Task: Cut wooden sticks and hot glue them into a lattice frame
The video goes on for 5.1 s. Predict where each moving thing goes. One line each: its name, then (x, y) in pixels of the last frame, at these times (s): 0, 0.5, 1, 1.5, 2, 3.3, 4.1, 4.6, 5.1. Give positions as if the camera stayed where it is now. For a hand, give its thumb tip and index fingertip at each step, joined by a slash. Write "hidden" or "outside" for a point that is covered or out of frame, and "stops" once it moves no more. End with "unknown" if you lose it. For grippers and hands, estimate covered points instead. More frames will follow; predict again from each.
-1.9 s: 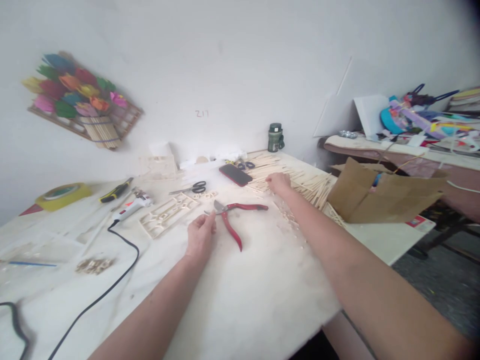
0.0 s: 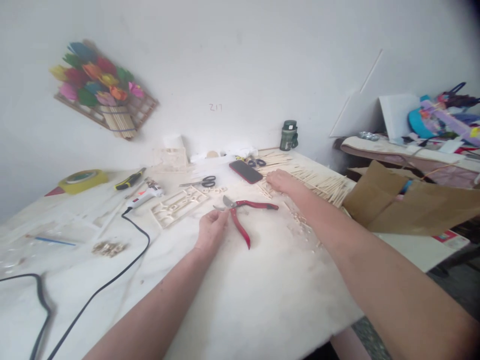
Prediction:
red-handled pruning shears: (241, 212) (241, 212) (241, 212) (241, 212) (241, 212) (241, 212) (237, 210) (222, 211) (210, 211)
long thin wooden stick: hidden hidden (254, 173) (220, 192) (211, 209) (205, 212) (202, 236) (211, 235) (202, 223)
short wooden stick piece: (219, 208) (218, 208) (218, 215) (212, 216) (220, 212) (189, 203) (211, 208) (203, 200) (194, 191)
left hand: (229, 209)/(224, 224) (229, 209)/(225, 224) (219, 204)/(219, 211) (216, 205)/(219, 211) (212, 206)/(218, 209) (185, 197)/(186, 198) (212, 203)/(213, 211) (214, 200)/(219, 210) (198, 198)/(205, 204)
right hand: (270, 183)/(269, 184) (271, 181)/(268, 183) (244, 187)/(242, 188) (213, 235)/(212, 236) (224, 201)/(222, 203) (223, 211)/(214, 204) (253, 203)/(253, 203) (239, 198)/(238, 201) (223, 210)/(221, 202)

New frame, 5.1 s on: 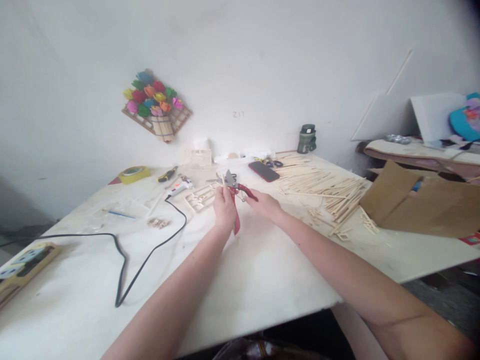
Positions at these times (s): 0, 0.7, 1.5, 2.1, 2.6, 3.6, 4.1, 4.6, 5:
red-handled pruning shears: (238, 194) (237, 193) (239, 191) (247, 188) (253, 193) (233, 198) (240, 196) stops
long thin wooden stick: (229, 207) (228, 202) (232, 203) (233, 200) (219, 200) (228, 212) (221, 210) stops
short wooden stick piece: (223, 181) (220, 177) (225, 180) (236, 177) (227, 182) hidden hidden hidden hidden
left hand: (226, 186)/(231, 192) (225, 186)/(230, 193) (230, 185)/(234, 192) (238, 183)/(240, 191) (228, 186)/(231, 189) (231, 213)/(232, 215) (221, 212)/(225, 216) (224, 212)/(224, 216) (219, 212)/(220, 215)
right hand: (245, 198)/(243, 193) (235, 226)/(243, 182) (242, 217)/(247, 180) (249, 207)/(253, 187) (262, 212)/(254, 202) (249, 214)/(237, 206) (255, 214)/(247, 188) stops

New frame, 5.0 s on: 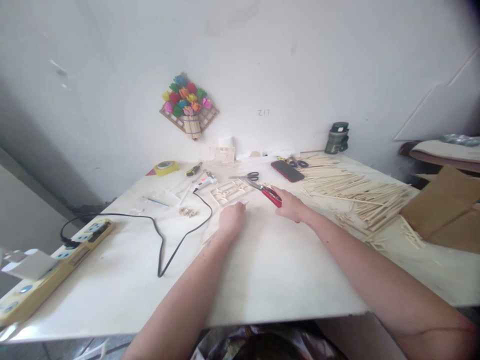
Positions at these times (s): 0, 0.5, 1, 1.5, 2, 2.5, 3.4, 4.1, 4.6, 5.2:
long thin wooden stick: (243, 207) (236, 213) (230, 218) stops
left hand: (243, 207)/(243, 210) (249, 208)/(247, 211) (230, 188)/(228, 190) (224, 190)/(224, 188) (225, 192)/(224, 190) (226, 192)/(224, 192) (225, 192)/(224, 191) (236, 189)/(230, 189) (232, 191)/(230, 190) (229, 187)/(229, 185)

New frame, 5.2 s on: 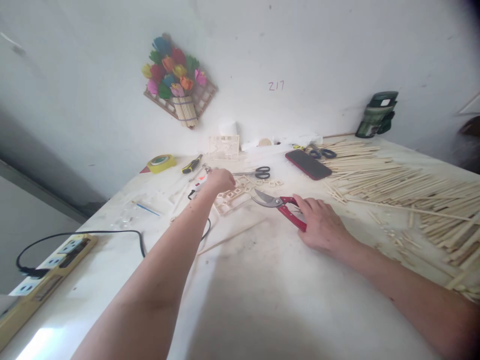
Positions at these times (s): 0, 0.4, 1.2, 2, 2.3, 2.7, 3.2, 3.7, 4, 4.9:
left hand: (233, 188)/(233, 185) (232, 190)/(234, 186) (228, 189)/(232, 186) (235, 194)/(233, 190) (235, 194)/(233, 191) (235, 194)/(232, 192) (235, 188)/(230, 188) (226, 197)/(227, 194) (222, 191)/(223, 188) (246, 211)/(245, 212)
right hand: (300, 226)/(293, 198) (301, 226)/(295, 197) (300, 225)/(294, 197) (301, 225)/(294, 196) (301, 226)/(295, 197) (301, 225)/(294, 197) (301, 226)/(294, 197) (300, 226)/(294, 197) (300, 225)/(294, 197) (301, 223)/(304, 189)

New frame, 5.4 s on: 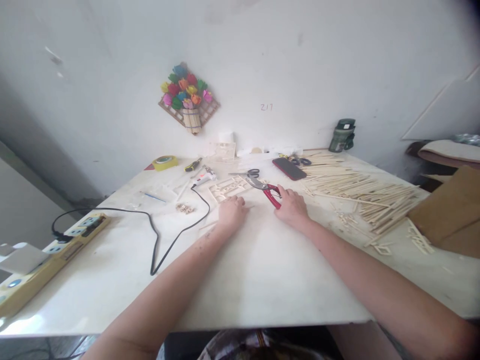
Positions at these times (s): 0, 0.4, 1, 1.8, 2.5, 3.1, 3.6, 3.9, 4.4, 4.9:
red-handled pruning shears: (269, 192) (269, 193) (273, 191) (263, 185) (263, 191) (259, 193) (257, 194) stops
long thin wooden stick: (222, 220) (227, 215) (231, 207) (223, 201) (221, 201) (225, 201) stops
short wooden stick piece: (241, 197) (244, 196) (249, 194) (237, 187) stops
left hand: (247, 209)/(244, 206) (246, 203)/(246, 205) (254, 193)/(252, 197) (240, 187)/(240, 193) (240, 184)/(240, 189) (242, 188)/(241, 193) stops
right hand: (277, 208)/(278, 186) (277, 209)/(278, 187) (283, 209)/(278, 184) (272, 203)/(258, 182) (273, 209)/(262, 183) (269, 210)/(261, 185) (267, 211)/(259, 187) (267, 213)/(258, 193) (270, 214)/(259, 202) (266, 214)/(261, 201)

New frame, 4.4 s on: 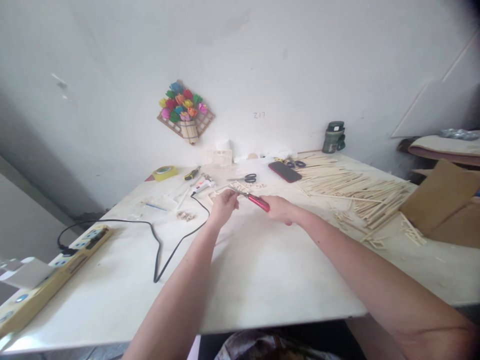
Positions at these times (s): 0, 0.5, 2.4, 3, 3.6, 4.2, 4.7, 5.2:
red-handled pruning shears: (253, 198) (253, 199) (255, 188) (258, 188) (261, 189) (264, 190) (265, 191) (274, 193)
left hand: (238, 194)/(238, 200) (239, 193)/(238, 201) (245, 179)/(245, 192) (249, 179)/(248, 188) (252, 179)/(249, 193) (245, 181)/(245, 192) (244, 188)/(243, 193) (241, 201)/(241, 204)
right hand: (267, 216)/(257, 205) (264, 217)/(259, 205) (268, 203)/(265, 187) (270, 201)/(268, 187) (272, 201)/(271, 188) (275, 200)/(273, 185) (279, 199)/(275, 184) (289, 201)/(282, 186)

